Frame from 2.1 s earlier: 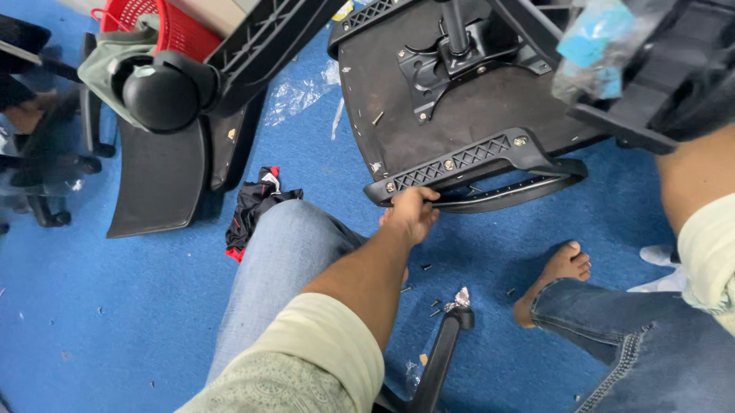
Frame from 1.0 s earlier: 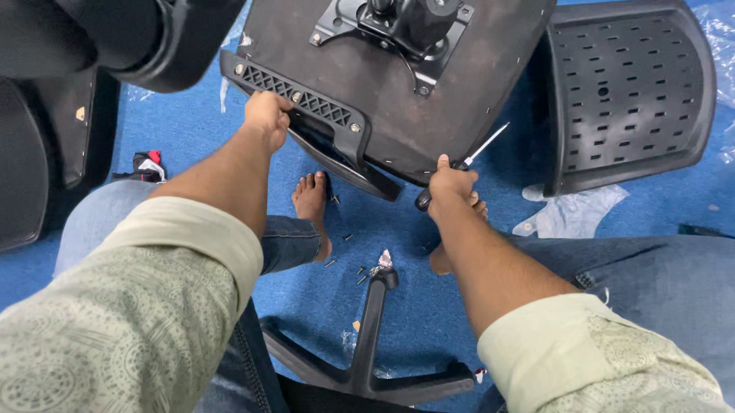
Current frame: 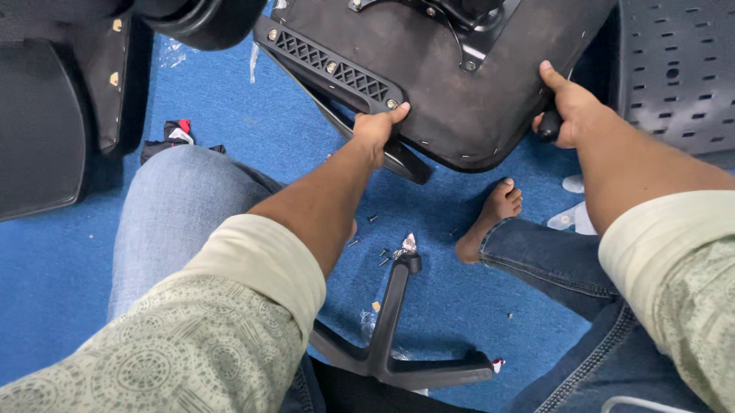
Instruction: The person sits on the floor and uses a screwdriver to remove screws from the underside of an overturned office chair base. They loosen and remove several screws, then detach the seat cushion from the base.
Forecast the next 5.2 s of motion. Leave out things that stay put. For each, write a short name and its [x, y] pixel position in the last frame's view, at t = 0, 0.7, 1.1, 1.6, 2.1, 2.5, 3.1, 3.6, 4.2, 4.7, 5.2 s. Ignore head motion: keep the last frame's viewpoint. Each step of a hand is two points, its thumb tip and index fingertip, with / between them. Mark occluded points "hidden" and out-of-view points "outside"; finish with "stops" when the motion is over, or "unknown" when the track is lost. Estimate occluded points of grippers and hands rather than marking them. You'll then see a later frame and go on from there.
black office chair with armrests: [448, 29] [440, 32] [434, 35] [441, 44] [460, 42] [433, 41] [383, 70] [380, 61] [381, 66] [399, 80] [400, 80]
black-handled screwdriver: [551, 122] [492, 150] [467, 157] [589, 77] [619, 57] [583, 83] [501, 159] [497, 144] [471, 74] [462, 82] [463, 90]
left hand: [408, 103]/[379, 111] [353, 94]/[349, 93] [340, 83]/[332, 92] [346, 93]/[299, 104] [399, 140]/[402, 155] [360, 135]/[348, 156] [290, 115]/[273, 125] [287, 110]/[256, 115] [335, 115]/[324, 81] [353, 98]/[348, 71] [347, 97]/[346, 74]
right hand: [541, 60]/[532, 82] [491, 109]/[477, 129] [470, 122]/[451, 138] [545, 125]/[567, 98] [592, 61]/[624, 47] [559, 80]/[593, 75] [480, 157]/[507, 166] [477, 146]/[496, 157] [452, 105]/[455, 92] [443, 108]/[456, 80] [445, 112]/[456, 85]

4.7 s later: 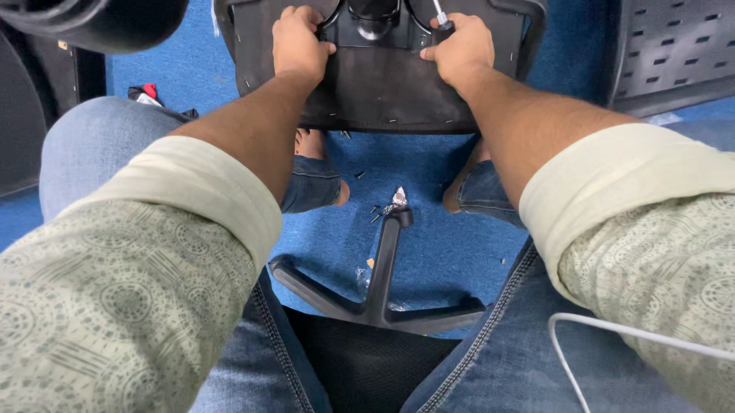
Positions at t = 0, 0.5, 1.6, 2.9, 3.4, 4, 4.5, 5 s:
black office chair with armrests: [374, 23] [375, 24] [376, 5] outside [381, 31] stops
black-handled screwdriver: [443, 26] [444, 35] [450, 34] outside [467, 11] [452, 48] [440, 104] [495, 107]
left hand: [329, 55]/[320, 24] [322, 55]/[319, 28] [338, 84]/[327, 40] outside [401, 29]/[402, 27] [345, 65]/[355, 68] [321, 91]/[315, 100] [319, 113]/[317, 115]
right hand: [425, 58]/[437, 26] [427, 62]/[437, 30] [433, 51]/[437, 52] outside [459, 38]/[455, 31] [448, 69]/[436, 58] [434, 117]/[429, 118] [481, 112]/[475, 113]

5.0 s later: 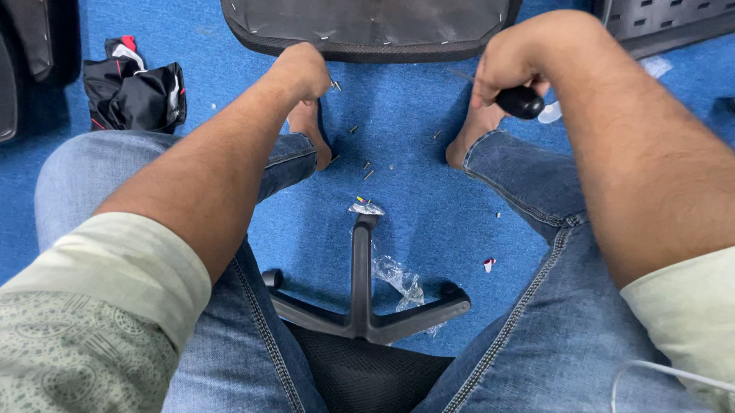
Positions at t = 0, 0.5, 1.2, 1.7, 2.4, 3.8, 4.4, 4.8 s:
black-handled screwdriver: [500, 92] [453, 122] [398, 125] [391, 113] [406, 119] [490, 3] [460, 0] outside
silver screw: [369, 174] [369, 174] [369, 174] [369, 174] hidden [329, 29] [338, 23] [338, 23]
left hand: [309, 92]/[307, 95] [317, 93]/[312, 88] [319, 144]/[307, 137] [318, 141]/[318, 137] [362, 162]/[349, 149] [343, 28]/[334, 26] outside [313, 8]/outside
right hand: [484, 98]/[478, 97] [446, 138]/[435, 139] [393, 136]/[384, 133] [385, 125]/[377, 121] [397, 122]/[390, 119] [471, 13]/[459, 17] [446, 42]/[456, 29] [434, 20]/[440, 8]

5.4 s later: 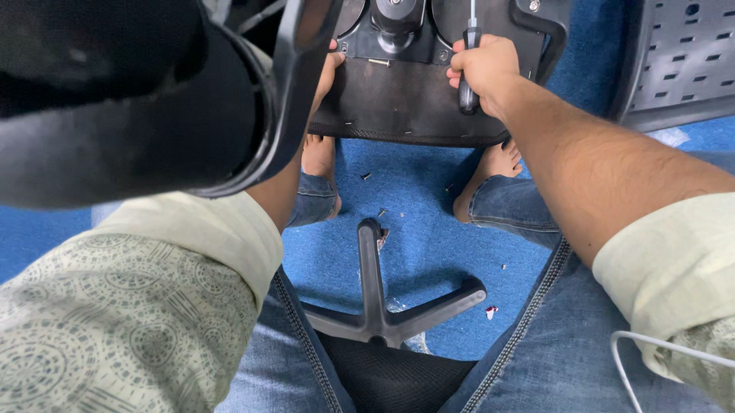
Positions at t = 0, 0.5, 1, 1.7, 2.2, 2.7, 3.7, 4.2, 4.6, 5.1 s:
black-handled screwdriver: [471, 40] [471, 48] [495, 65] [477, 46] [478, 46] [518, 66] [491, 51] [482, 46] [474, 43] [464, 38]
silver screw: hidden hidden hidden hidden hidden [409, 80] [435, 72] stops
left hand: [345, 68]/[332, 59] [347, 66]/[332, 55] [337, 80]/[345, 87] [333, 53]/[342, 51] [342, 61]/[344, 54] [418, 80]/[414, 79] [431, 80]/[429, 66] [428, 77]/[426, 71] stops
right hand: [455, 62]/[455, 50] [455, 71]/[458, 64] [480, 87]/[486, 90] [459, 67]/[462, 56] [460, 65]/[464, 61] [515, 76]/[521, 85] [498, 60]/[509, 62] unknown

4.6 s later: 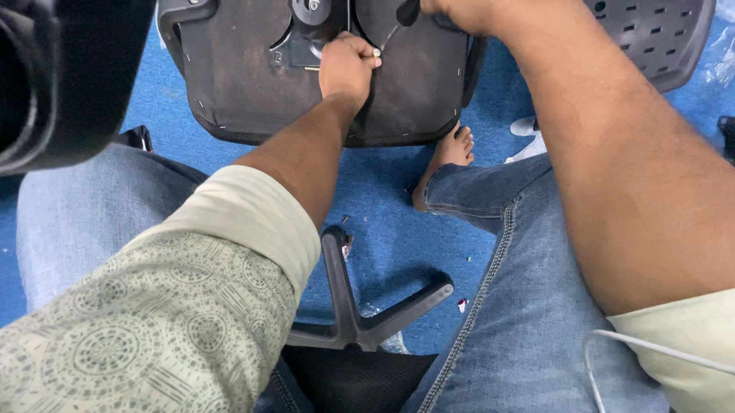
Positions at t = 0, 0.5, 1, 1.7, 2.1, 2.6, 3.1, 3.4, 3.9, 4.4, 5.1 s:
black-handled screwdriver: [414, 22] [403, 17] [405, 21] [397, 22] [398, 32] [396, 21] [395, 24] [392, 25] [400, 13] [401, 11] [398, 6]
silver screw: [377, 53] [378, 56] [386, 59] [387, 58] [389, 58] [382, 63] [384, 62] [376, 62] [365, 67] [365, 56] [367, 51]
left hand: [375, 62]/[372, 61] [377, 65]/[372, 61] [381, 97]/[373, 76] [388, 70]/[388, 49] [381, 63]/[390, 63] [380, 82]/[388, 77] [380, 65]/[386, 61] [372, 66]/[377, 58] [368, 70]/[369, 60] [361, 54]/[361, 51] [366, 58]/[365, 51]

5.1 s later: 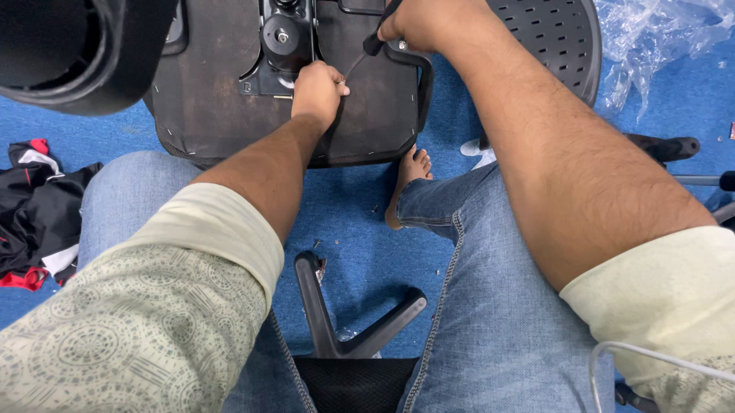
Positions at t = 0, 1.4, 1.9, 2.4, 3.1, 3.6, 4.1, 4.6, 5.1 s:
black-handled screwdriver: [373, 45] [362, 56] [359, 55] [360, 54] [355, 60] [362, 57] [368, 57] [363, 67] [365, 66]
silver screw: [342, 81] [341, 87] [340, 91] [340, 90] [339, 89] [343, 92] [345, 93] stops
left hand: [341, 88]/[340, 82] [343, 95]/[338, 83] [339, 91]/[342, 86] [334, 87]/[341, 83] [337, 93]/[344, 89] [333, 88]/[343, 81] [357, 109]/[350, 91] [355, 116]/[353, 117] [346, 112]/[353, 103]
right hand: [383, 34]/[397, 23] [357, 36]/[386, 22] [351, 29]/[376, 24] [355, 31]/[375, 38] [351, 30]/[371, 30] [359, 36]/[379, 21] [372, 48]/[387, 16] [370, 53]/[393, 20] [363, 42]/[399, 36]

